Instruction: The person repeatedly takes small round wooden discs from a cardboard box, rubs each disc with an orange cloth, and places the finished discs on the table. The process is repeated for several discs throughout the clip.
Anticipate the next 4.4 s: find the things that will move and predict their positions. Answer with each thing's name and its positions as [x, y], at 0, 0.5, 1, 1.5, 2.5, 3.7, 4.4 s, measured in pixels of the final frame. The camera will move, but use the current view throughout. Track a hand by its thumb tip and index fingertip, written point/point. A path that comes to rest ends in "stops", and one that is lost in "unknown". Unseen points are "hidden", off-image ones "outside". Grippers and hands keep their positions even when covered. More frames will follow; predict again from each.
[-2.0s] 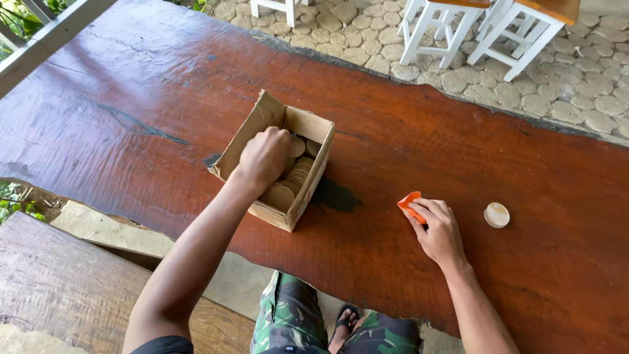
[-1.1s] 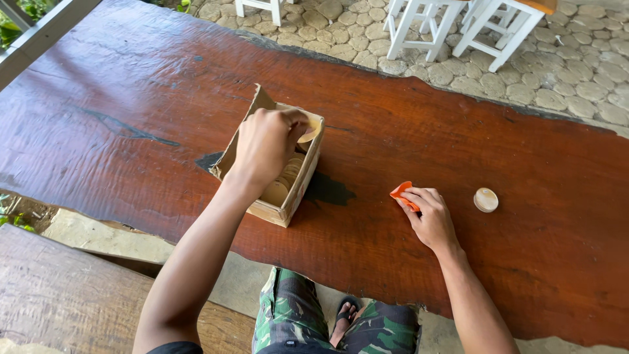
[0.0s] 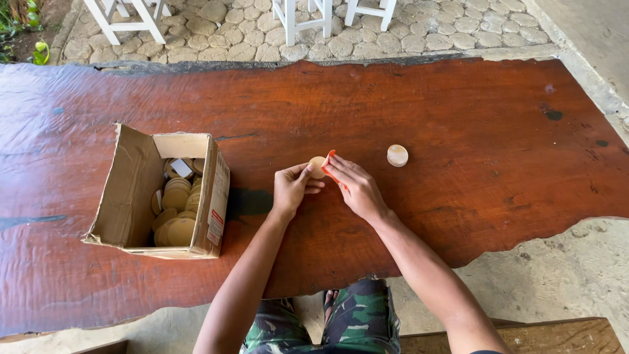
orange cloth: [329, 162] [314, 170] [321, 161] [328, 156] [330, 155] [319, 169] [315, 170]
right hand: [333, 174]/[324, 163] [323, 187]/[311, 181] [328, 184]/[313, 174] [335, 178]/[321, 162] [337, 177]/[320, 162] [328, 184]/[314, 171] [326, 187]/[311, 176]

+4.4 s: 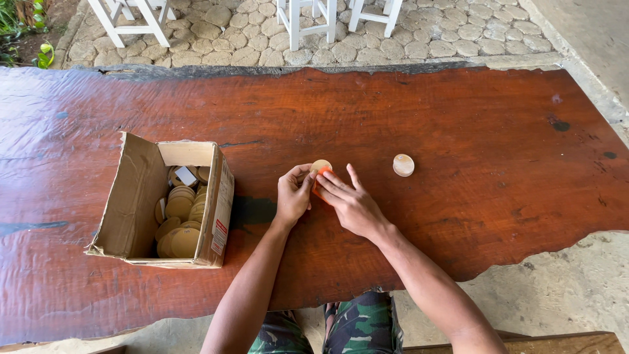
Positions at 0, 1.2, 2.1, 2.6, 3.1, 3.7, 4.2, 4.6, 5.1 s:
orange cloth: [321, 181] [333, 170] [333, 169] [322, 180] [332, 170] [325, 177] [328, 177] [322, 182] [331, 171]
right hand: [332, 198]/[316, 186] [341, 189]/[328, 172] [340, 190]/[323, 177] [335, 195]/[318, 186] [339, 191]/[325, 179] [335, 195]/[319, 185] [339, 192]/[325, 180] [335, 196]/[320, 186] [338, 194]/[324, 181]

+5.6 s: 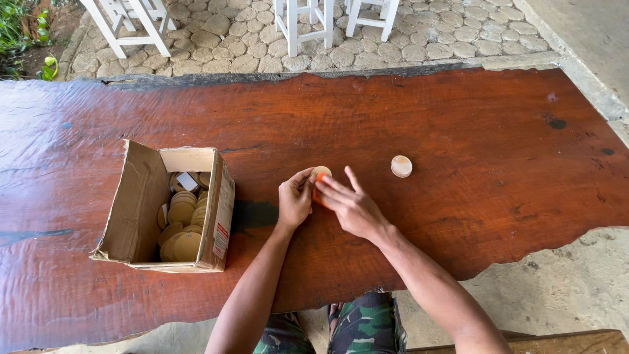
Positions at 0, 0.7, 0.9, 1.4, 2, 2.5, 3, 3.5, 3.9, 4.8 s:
orange cloth: [320, 188] [321, 188] [330, 175] [321, 192] [327, 179] [321, 192] [329, 179] [321, 188] [324, 182] [330, 176]
right hand: [334, 198]/[320, 189] [336, 199]/[319, 190] [339, 194]/[323, 185] [334, 201]/[322, 200] [340, 194]/[324, 183] [334, 202]/[319, 200] [342, 193]/[325, 183] [337, 199]/[319, 192] [339, 197]/[322, 189] [342, 192]/[327, 176]

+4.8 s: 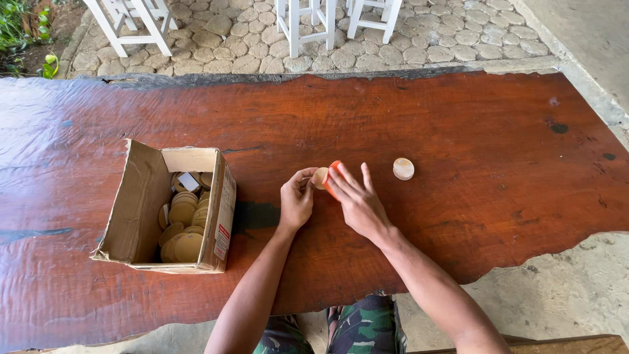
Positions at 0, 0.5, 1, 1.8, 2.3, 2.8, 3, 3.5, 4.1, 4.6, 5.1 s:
orange cloth: [332, 177] [322, 188] [332, 174] [327, 183] [325, 184] [332, 179] [326, 182] [332, 180] [333, 178] [322, 193] [331, 179]
right hand: [343, 194]/[329, 178] [336, 203]/[319, 192] [341, 196]/[325, 181] [341, 197]/[324, 184] [338, 201]/[320, 190] [344, 195]/[328, 180] [337, 201]/[320, 190] [345, 195]/[329, 178] [346, 195]/[329, 180] [337, 204]/[319, 196] [342, 199]/[324, 184]

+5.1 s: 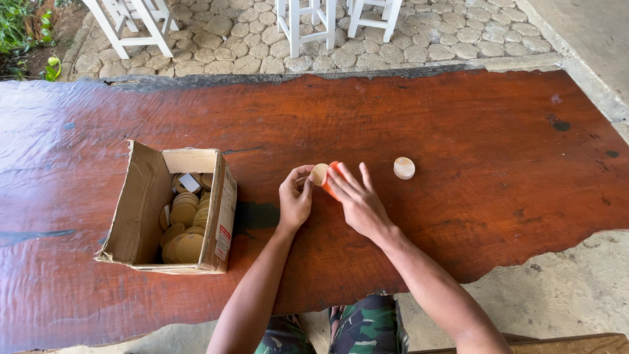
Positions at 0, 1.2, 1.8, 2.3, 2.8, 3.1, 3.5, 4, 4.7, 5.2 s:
orange cloth: [331, 179] [337, 177] [332, 206] stops
round wooden disc: [320, 174] [309, 167] [328, 178] [339, 185] [407, 166] stops
left hand: [312, 175]/[315, 166] [298, 169]/[300, 160] [316, 175]/[320, 167] [328, 182]/[332, 173] [302, 172]/[307, 165] [304, 172]/[309, 166] [305, 172]/[309, 166] [302, 173]/[304, 163] [206, 228]/[210, 218] [199, 248]/[202, 237]
right hand: [342, 199]/[324, 184] [345, 193]/[333, 177] [330, 197]/[339, 173] [332, 197]/[340, 169] [397, 168]/[416, 160] [395, 170]/[414, 162] [388, 169]/[412, 154] [319, 235]/[316, 204] [317, 232]/[311, 201] [316, 225]/[311, 203]

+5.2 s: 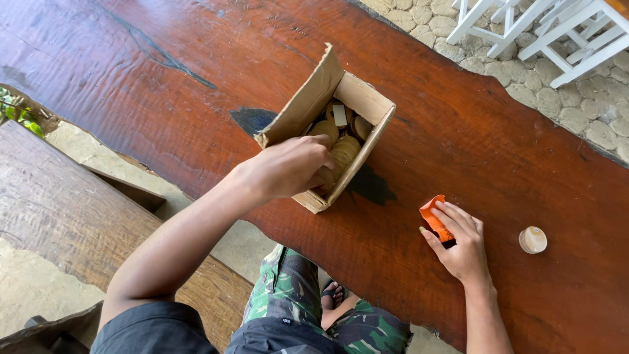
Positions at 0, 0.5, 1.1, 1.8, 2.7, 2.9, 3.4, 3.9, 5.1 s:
orange cloth: [438, 218] [441, 220] [442, 218] [484, 210] [442, 207] [456, 203] [439, 206] [464, 201] [442, 203]
round wooden disc: hidden [328, 173] [464, 239] [462, 201] [462, 195] [461, 195] [461, 196] [459, 195] [461, 190]
left hand: [326, 183]/[332, 174] [326, 179]/[327, 167] [452, 234]/[467, 225] [457, 198]/[457, 196] [458, 190]/[455, 191] [456, 190]/[455, 192] [453, 190]/[453, 191] [452, 189]/[454, 190] [454, 188]/[447, 189]
right hand: [421, 232]/[432, 209] [424, 228]/[434, 209] [432, 232]/[444, 213] [495, 214]/[499, 199] [460, 225]/[450, 203] [472, 224]/[470, 198] [456, 227]/[446, 206] [473, 226]/[470, 198] [465, 227]/[456, 201]

